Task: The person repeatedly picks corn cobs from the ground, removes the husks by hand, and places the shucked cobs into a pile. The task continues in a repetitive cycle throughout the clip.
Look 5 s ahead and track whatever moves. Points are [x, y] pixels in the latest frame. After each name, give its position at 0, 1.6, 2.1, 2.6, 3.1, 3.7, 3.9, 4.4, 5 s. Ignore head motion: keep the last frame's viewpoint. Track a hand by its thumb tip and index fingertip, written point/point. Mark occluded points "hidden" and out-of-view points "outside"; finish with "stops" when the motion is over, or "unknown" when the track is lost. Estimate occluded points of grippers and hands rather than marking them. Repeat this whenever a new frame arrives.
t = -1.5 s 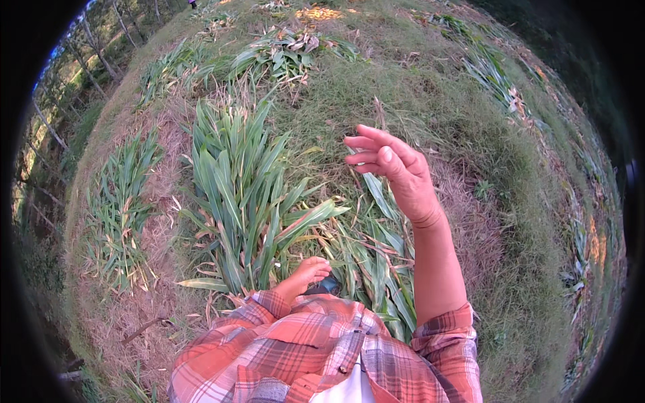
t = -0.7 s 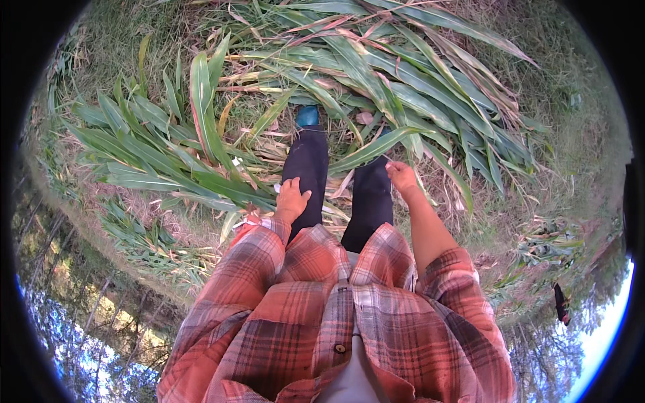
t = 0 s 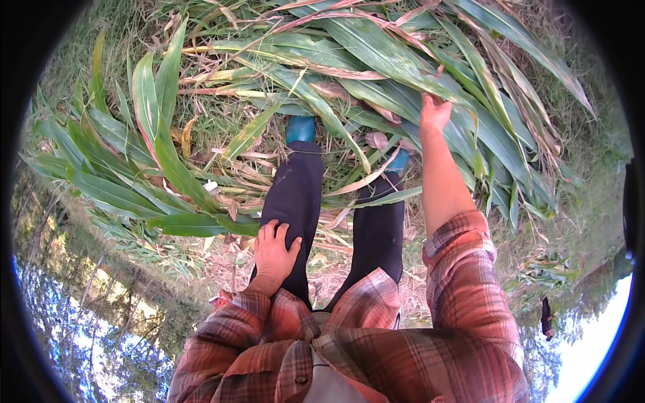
corn stalk with broad green leaves: [413, 76] outside hidden hidden hidden hidden hidden hidden hidden
left hand: [298, 241]/[285, 225] [425, 344]/[484, 352] unknown
right hand: [424, 90]/[437, 88] [493, 395]/[507, 382] unknown

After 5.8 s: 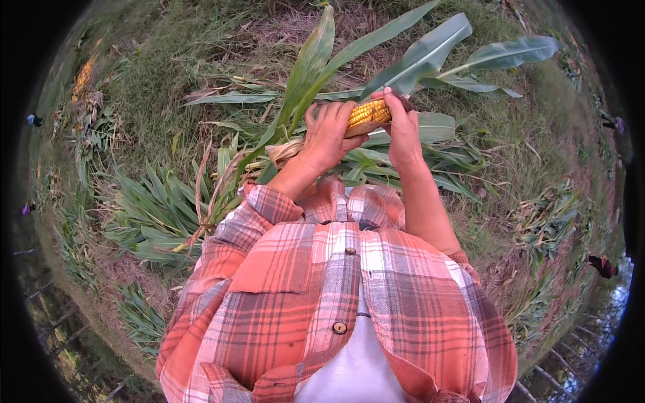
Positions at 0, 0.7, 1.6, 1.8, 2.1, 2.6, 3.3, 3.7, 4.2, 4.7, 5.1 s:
corn stalk with broad green leaves: [328, 116] [312, 110] [341, 121] [336, 115] [331, 127] [359, 103] [340, 76] [245, 180] [215, 245] stops
slender yellow corn cob: [358, 118] [339, 121] [294, 86] [292, 75] [285, 46] [273, 49] [258, 226] [301, 296] [282, 288] [306, 113] hidden
left hand: [364, 139]/[355, 104] [367, 147]/[355, 97] [250, 48]/[289, 52] [253, 42]/[291, 44] [246, 21]/[289, 23] [311, 16]/[281, 20] [272, 213]/[260, 191] [288, 277]/[277, 275] [264, 277]/[259, 281] [219, 140]/[226, 131] [242, 218]/[245, 216]
right hand: [390, 94]/[377, 96] [372, 103]/[361, 95] [398, 120]/[387, 115] [363, 130]/[359, 101] [311, 132]/[329, 95] [357, 76]/[348, 69] [315, 55]/[318, 58] [191, 229]/[190, 206] [259, 247]/[241, 238] [318, 120]/[311, 111] [396, 142]/[392, 146]

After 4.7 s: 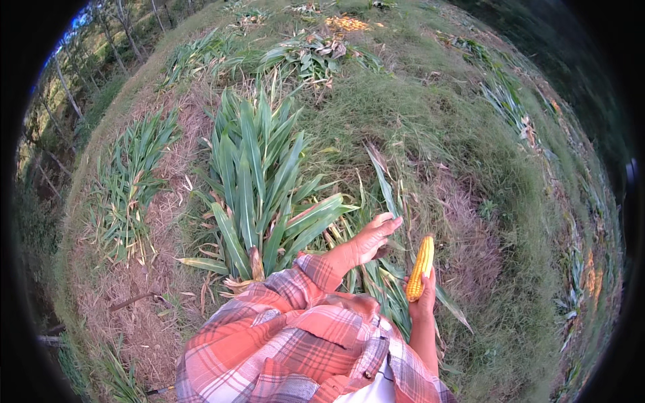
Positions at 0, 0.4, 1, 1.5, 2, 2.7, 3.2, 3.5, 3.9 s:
corn stalk with dry, withered leaves: [395, 207] [395, 207] [395, 207] [395, 207] [395, 207] [395, 207] [407, 278] [394, 289] [386, 286]
left hand: [394, 220]/[392, 217] [314, 251]/[313, 251] [345, 244]/[345, 246] [328, 295]/[324, 293] [319, 301]/[319, 294] [335, 292]/[335, 285] [342, 288]/[341, 281] [342, 298]/[342, 291] [334, 299]/[335, 288]
right hand: [422, 280]/[422, 270] [415, 337]/[408, 337] [375, 238]/[376, 231] [367, 361]/[364, 362] [378, 307]/[380, 307] [410, 300]/[422, 302] [400, 292]/[405, 291] [385, 300]/[388, 299] [383, 312]/[385, 312]

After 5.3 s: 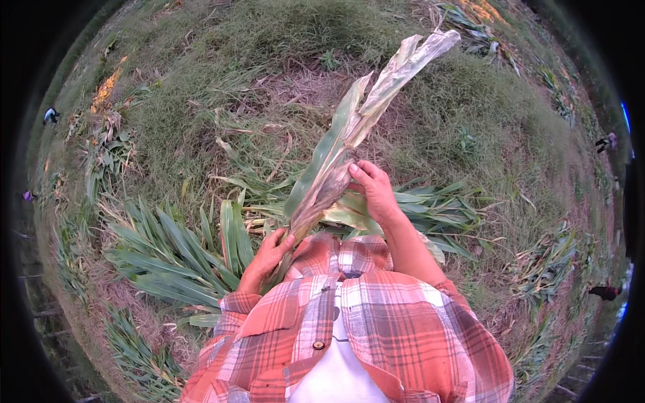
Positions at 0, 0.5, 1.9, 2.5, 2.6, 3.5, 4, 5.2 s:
corn stalk with dry, withered leaves: [322, 186] [313, 157] [312, 163] [311, 191] [310, 190] [325, 201] stops
yellow corn cob with blemished kernels: [328, 193] [315, 199] [272, 169] [275, 195] [275, 193] [293, 188] stops
left hand: [293, 235]/[293, 230] [323, 227]/[293, 178] [262, 161]/[262, 143] [256, 172]/[265, 171] [255, 171]/[263, 170] [274, 187]/[272, 175] [274, 175]/[283, 174] [312, 198]/[286, 175]
right hand: [351, 169]/[347, 171] [331, 164]/[328, 167] [281, 191]/[286, 164] [283, 215]/[284, 193] [282, 216]/[285, 190] [293, 207]/[301, 172] [287, 216]/[294, 182] [303, 206]/[297, 186]

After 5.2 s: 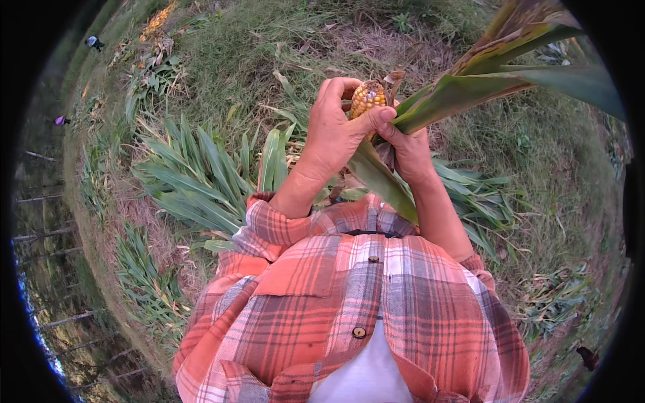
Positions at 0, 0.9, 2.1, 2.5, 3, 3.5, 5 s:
corn stalk with dry, withered leaves: [403, 121] [396, 119] [343, 118] [267, 204] [228, 250] stops
yellow corn cob with blemished kernels: [369, 103] [347, 139] [192, 195] [171, 288] [206, 219] [202, 195] hidden
left hand: [392, 112]/[366, 86] [364, 146]/[343, 111] [181, 221]/[188, 203] [175, 314]/[173, 298] [192, 239]/[190, 234] [182, 206]/[185, 207] [284, 175]/[286, 174]
right hand: [380, 118]/[375, 101] [391, 101]/[391, 96] [338, 49]/[333, 59] [219, 233]/[222, 214] [220, 202]/[220, 194] [312, 188]/[299, 174] [377, 148]/[377, 142]

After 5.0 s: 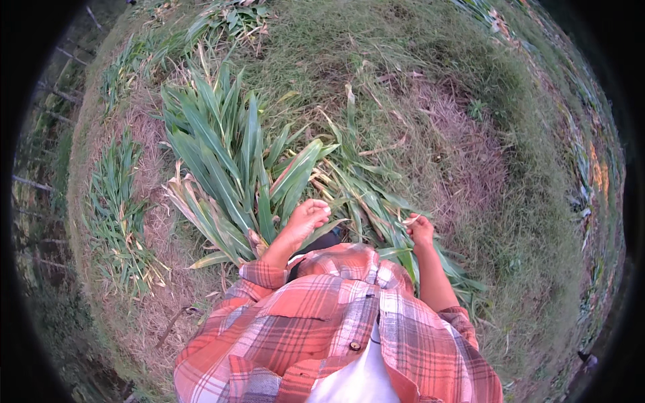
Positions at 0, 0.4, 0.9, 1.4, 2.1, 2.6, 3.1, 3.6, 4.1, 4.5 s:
green corn stalk with unhusked ear: [378, 212] [378, 212] [378, 212] [378, 212] [378, 223] [393, 237] [415, 258] [444, 263] [453, 270] [451, 268]
left hand: [327, 209]/[327, 206] [366, 225]/[365, 224] [357, 255]/[354, 254] [326, 258]/[323, 247] [329, 254]/[324, 246] [354, 240]/[369, 223] [392, 237]/[377, 239] [384, 232]/[371, 236] [495, 273]/[502, 265] [488, 263]/[492, 260]
right hand: [408, 221]/[409, 215] [392, 331]/[399, 327] [380, 292]/[377, 292] [381, 248]/[378, 249] [390, 231]/[387, 232] [436, 260]/[431, 258] [468, 308]/[462, 306] [485, 284]/[488, 273] [467, 273]/[488, 262] [448, 270]/[477, 264]

